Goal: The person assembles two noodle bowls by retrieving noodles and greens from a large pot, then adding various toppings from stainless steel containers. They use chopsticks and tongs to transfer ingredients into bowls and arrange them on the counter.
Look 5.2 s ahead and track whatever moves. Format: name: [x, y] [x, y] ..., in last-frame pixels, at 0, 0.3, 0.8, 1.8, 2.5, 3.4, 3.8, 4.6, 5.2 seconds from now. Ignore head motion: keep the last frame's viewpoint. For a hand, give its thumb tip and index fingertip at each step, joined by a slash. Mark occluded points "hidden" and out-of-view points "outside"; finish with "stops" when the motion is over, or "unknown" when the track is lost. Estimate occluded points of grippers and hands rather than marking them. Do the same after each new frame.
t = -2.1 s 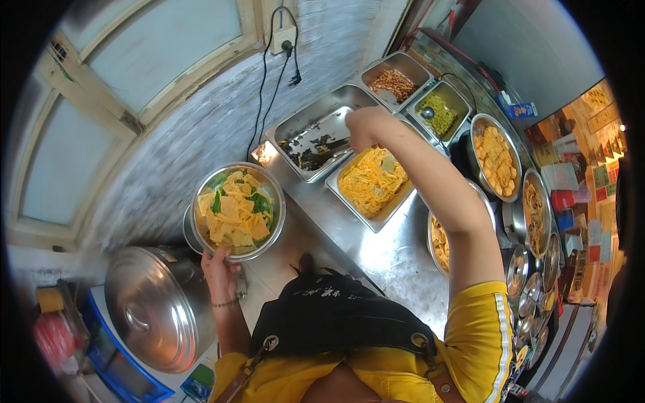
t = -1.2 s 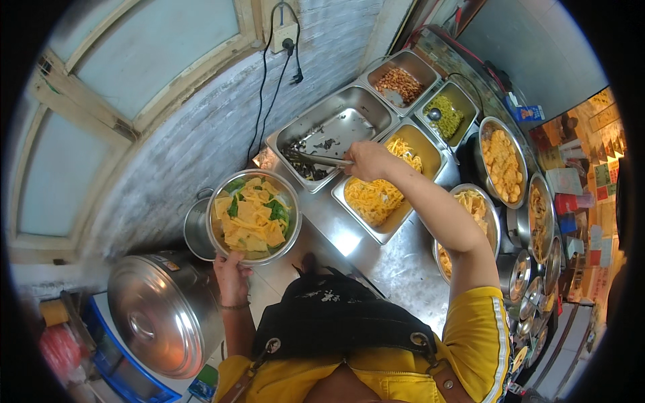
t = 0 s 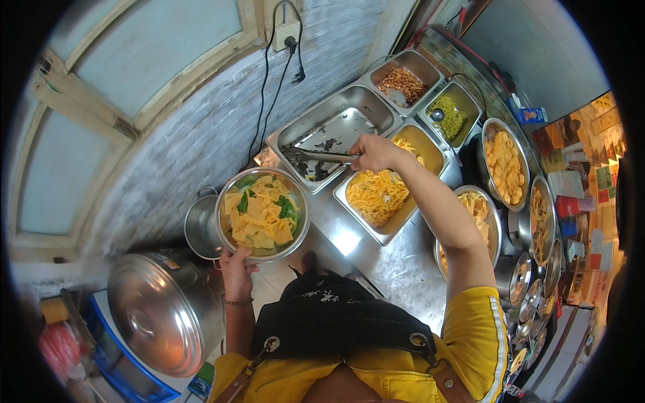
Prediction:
steel bowl of noodles with tofu skin and greens: [263, 215] [260, 213] [277, 197] [356, 216] [369, 161] [411, 128] [371, 121] [373, 109] [405, 148]
metal tongs: [326, 156] [343, 158] [357, 173] [420, 193] [384, 203] stops
small steel ladle: [440, 122] [440, 122] [440, 122] [440, 122] [449, 121] [480, 137] [419, 102] [442, 99] [446, 131]
left hand: [245, 247]/[244, 239] [242, 246]/[240, 239] [255, 231]/[254, 226] [320, 247]/[317, 236] [325, 182]/[326, 176] [380, 137]/[382, 133] [334, 138]/[335, 133] [341, 124]/[342, 119] [366, 160]/[368, 151]
right hand: [357, 168]/[355, 160] [367, 166]/[362, 165] [408, 200]/[400, 179] [428, 209]/[432, 196] [460, 135]/[461, 135] [513, 162]/[504, 158] [438, 117]/[437, 112] [486, 114]/[475, 112] [477, 147]/[469, 147]

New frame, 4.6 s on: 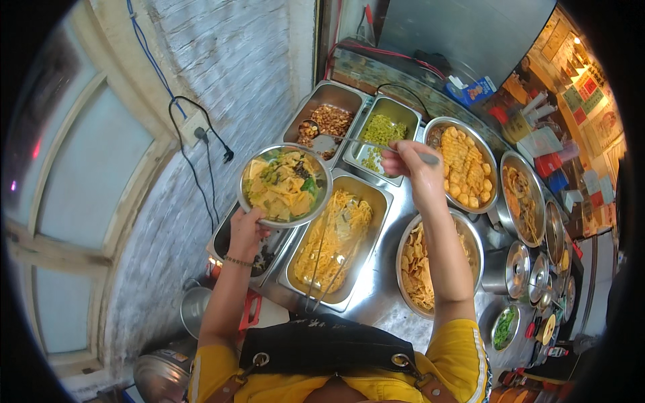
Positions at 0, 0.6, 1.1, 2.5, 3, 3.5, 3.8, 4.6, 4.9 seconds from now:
steel bowl of noodles with tofu skin and greens: [284, 185] [321, 221] [383, 295] [482, 334] stops
steel bowl of noodles with leafy greens: [505, 327] [505, 327] [505, 327] [468, 336] [280, 302] [281, 281] [341, 283] [381, 301] [388, 300]
metal tongs: [324, 265] [324, 265] [324, 265] [324, 265] [346, 258] [355, 259] [448, 295] [458, 287] [455, 285]
small steel ladle: [355, 140] [382, 161] stops
left hand: [261, 211]/[263, 204] [287, 248]/[290, 235] [335, 308]/[339, 295] [429, 347]/[430, 333] [260, 333]/[261, 317] [254, 312]/[256, 301] [304, 309]/[301, 300] [343, 322]/[346, 315] [350, 319]/[352, 312]
right hand: [402, 143]/[391, 145] [417, 169]/[410, 170] [423, 320]/[417, 321] [476, 345]/[471, 344] [332, 282]/[350, 251] [358, 293]/[371, 251] [440, 317]/[459, 279] [457, 312]/[472, 284] [451, 311]/[466, 283]

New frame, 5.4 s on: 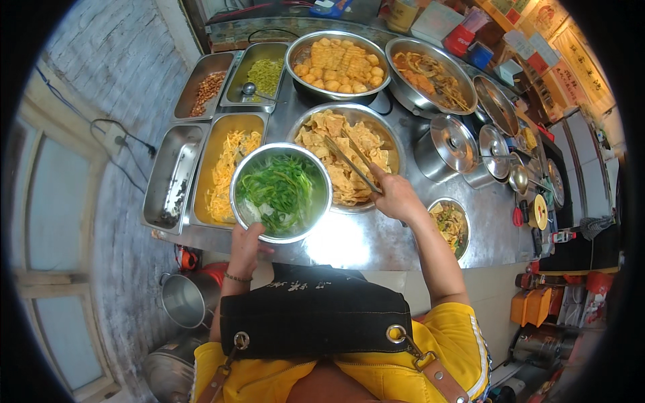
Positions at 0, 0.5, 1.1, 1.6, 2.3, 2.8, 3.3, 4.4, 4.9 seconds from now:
steel bowl of noodles with leafy greens: [281, 192] [281, 186] [286, 185] [283, 186] [286, 184] [285, 186] [256, 189] [265, 192] [217, 222]
metal tongs: [360, 165] [366, 168] [360, 157] [358, 155] [342, 175] [317, 201] [357, 157] [320, 177] [253, 198]
left hand: [261, 224]/[266, 219] [262, 217]/[267, 210] [265, 215]/[270, 208] [263, 217]/[268, 209] [267, 215]/[270, 208] [265, 219]/[267, 209] [243, 226]/[248, 220] [249, 228]/[251, 218] [212, 260]/[213, 248]
right hand: [375, 195]/[375, 163] [384, 198]/[381, 166] [372, 185]/[380, 150] [376, 178]/[370, 149] [380, 216]/[372, 178] [369, 234]/[353, 198] [383, 186]/[384, 163] [370, 218]/[363, 183] [320, 217]/[296, 188]

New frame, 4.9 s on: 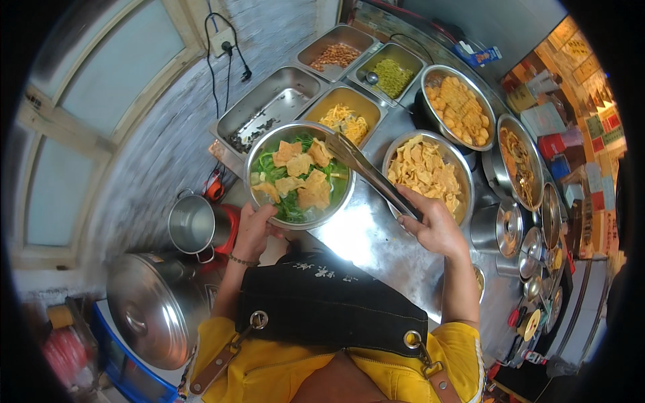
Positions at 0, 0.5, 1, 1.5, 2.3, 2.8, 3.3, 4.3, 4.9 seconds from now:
steel bowl of noodles with leafy greens: [299, 175] [259, 174] [224, 188] [228, 183] [233, 184] [215, 196] [220, 189] stops
metal tongs: [374, 177] [353, 153] [326, 161] [320, 162] [289, 130] [267, 131] [264, 97] [257, 135] [254, 112]
left hand: [273, 207]/[278, 197] [238, 208]/[242, 200] [209, 222]/[213, 215] [212, 217]/[215, 211] [218, 219]/[219, 210] [204, 229]/[206, 220] [207, 221]/[209, 213] stops
right hand: [406, 226]/[399, 191] [392, 198]/[388, 163] [356, 170]/[355, 162] [353, 177]/[347, 164] [333, 146]/[323, 122] [289, 117]/[288, 116] [282, 108]/[283, 109] [266, 138]/[268, 139] [273, 118]/[274, 120]

